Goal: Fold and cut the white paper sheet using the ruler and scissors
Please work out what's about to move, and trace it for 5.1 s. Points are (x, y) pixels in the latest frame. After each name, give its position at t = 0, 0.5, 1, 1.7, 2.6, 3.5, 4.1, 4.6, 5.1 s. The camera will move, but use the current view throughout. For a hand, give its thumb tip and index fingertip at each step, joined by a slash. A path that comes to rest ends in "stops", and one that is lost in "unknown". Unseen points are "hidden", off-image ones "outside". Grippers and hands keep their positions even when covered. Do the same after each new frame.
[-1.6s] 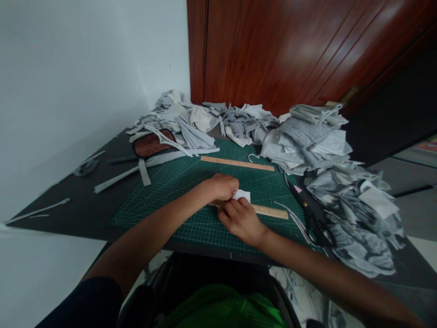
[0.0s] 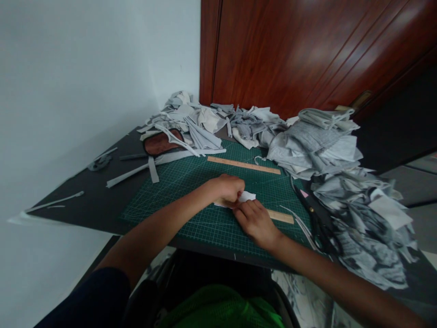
wooden ruler: (255, 211) (255, 211) (255, 211) (254, 211) (253, 209) (252, 209) (247, 207) (247, 207) (238, 204)
left hand: (231, 205)/(236, 201) (231, 203)/(235, 201) (232, 203)/(236, 201) (235, 205)/(236, 201) (236, 207)/(236, 200) (236, 207)/(236, 200) (236, 206)/(247, 196) (237, 204)/(246, 199) (239, 211)/(247, 200)
right hand: (238, 211)/(235, 214) (236, 212)/(233, 213) (238, 215)/(236, 218) (244, 216)/(241, 219) (255, 219)/(251, 219) (260, 219)/(256, 221) (278, 177)/(272, 182) (257, 210)/(258, 205) (259, 213)/(258, 209)

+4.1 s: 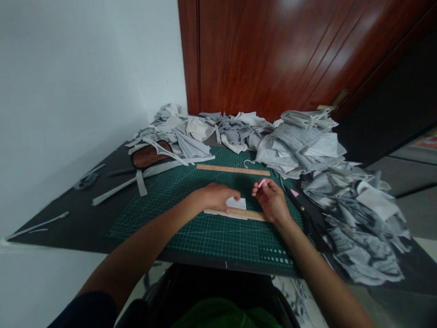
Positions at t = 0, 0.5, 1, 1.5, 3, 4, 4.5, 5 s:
wooden ruler: (238, 213) (238, 213) (229, 211) (240, 216) (275, 230) (247, 225) (241, 220) (241, 221)
left hand: (228, 213)/(238, 202) (227, 211)/(237, 204) (230, 218)/(238, 206) (237, 209)/(238, 210) (233, 216)/(235, 207) (232, 215)/(235, 203) (232, 213)/(240, 196) (239, 209)/(242, 201)
right hand: (264, 180)/(260, 186) (248, 216)/(249, 210) (251, 219)/(250, 214) (266, 224)/(268, 225) (309, 252)/(317, 265) (251, 232)/(251, 248) (241, 230)/(238, 215) (241, 228)/(238, 213)

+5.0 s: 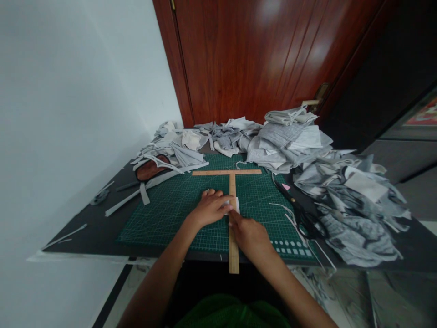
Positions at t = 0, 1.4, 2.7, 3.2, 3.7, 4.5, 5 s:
left hand: (231, 208)/(235, 200) (227, 210)/(237, 204) (236, 217)/(239, 200) stops
right hand: (233, 224)/(230, 212) (233, 224)/(231, 214) (248, 223)/(249, 217) (244, 236)/(247, 228) (242, 236)/(246, 227) (241, 231)/(247, 225) (240, 231)/(247, 224)

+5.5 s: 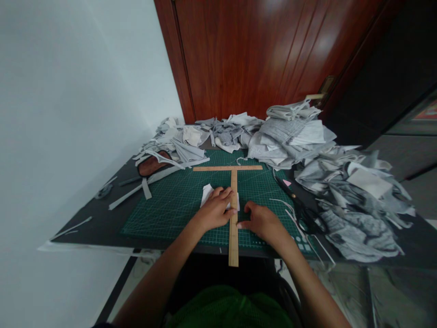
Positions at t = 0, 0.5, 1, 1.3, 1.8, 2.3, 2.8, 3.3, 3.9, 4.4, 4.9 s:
pink tailor's chalk: hidden (237, 226) (216, 264) (241, 197) (240, 192) (240, 193) (240, 199) (243, 202) (240, 194) (241, 203) (247, 197)
right hand: (240, 226)/(246, 215) (233, 233)/(228, 224) (208, 295)/(208, 296) (238, 194)/(240, 195) (241, 192)/(238, 195) (240, 192)/(238, 194) (240, 199)/(238, 202) (243, 201)/(239, 205) (241, 193)/(238, 197) (242, 202)/(239, 207) (245, 197)/(245, 197)

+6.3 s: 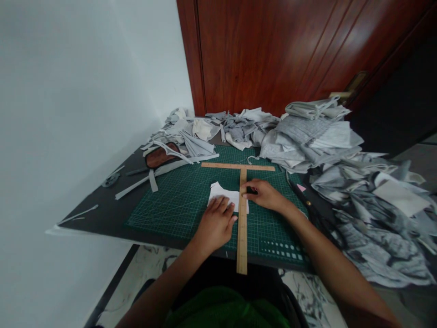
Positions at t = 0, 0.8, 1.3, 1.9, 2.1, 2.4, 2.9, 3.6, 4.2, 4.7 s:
wooden ruler: (242, 214) (240, 215) (240, 216) (238, 216) (238, 217) (221, 216) (212, 215) stops
left hand: (234, 218)/(237, 208) (243, 223)/(243, 203) (242, 224)/(243, 210) (242, 223)/(242, 210) (242, 224)/(240, 212) (230, 216)/(227, 214) (218, 220)/(218, 213) (222, 207)/(231, 199) (224, 207)/(230, 198) (219, 205)/(226, 192)
right hand: (245, 196)/(240, 191) (239, 196)/(237, 194) (244, 207)/(240, 196) (240, 209)/(231, 197) (241, 210)/(232, 200) (241, 210)/(234, 198) (242, 211)/(234, 199) (241, 211)/(234, 199) (231, 203)/(228, 201) (226, 205)/(220, 194)

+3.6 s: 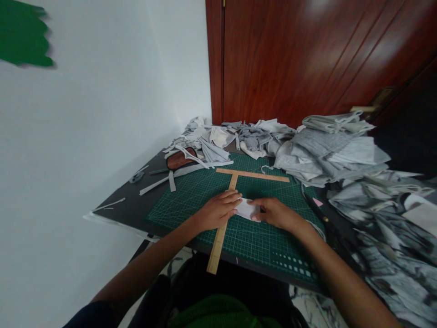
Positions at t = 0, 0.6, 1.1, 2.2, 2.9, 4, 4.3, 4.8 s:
left hand: (235, 211)/(244, 205) (236, 212)/(242, 204) (232, 209)/(240, 198) (231, 203)/(235, 195) (231, 191)/(233, 192) (229, 197)/(233, 191) stops
right hand: (253, 217)/(247, 205) (244, 208)/(241, 207) (239, 210)/(234, 199) (243, 214)/(229, 207) stops

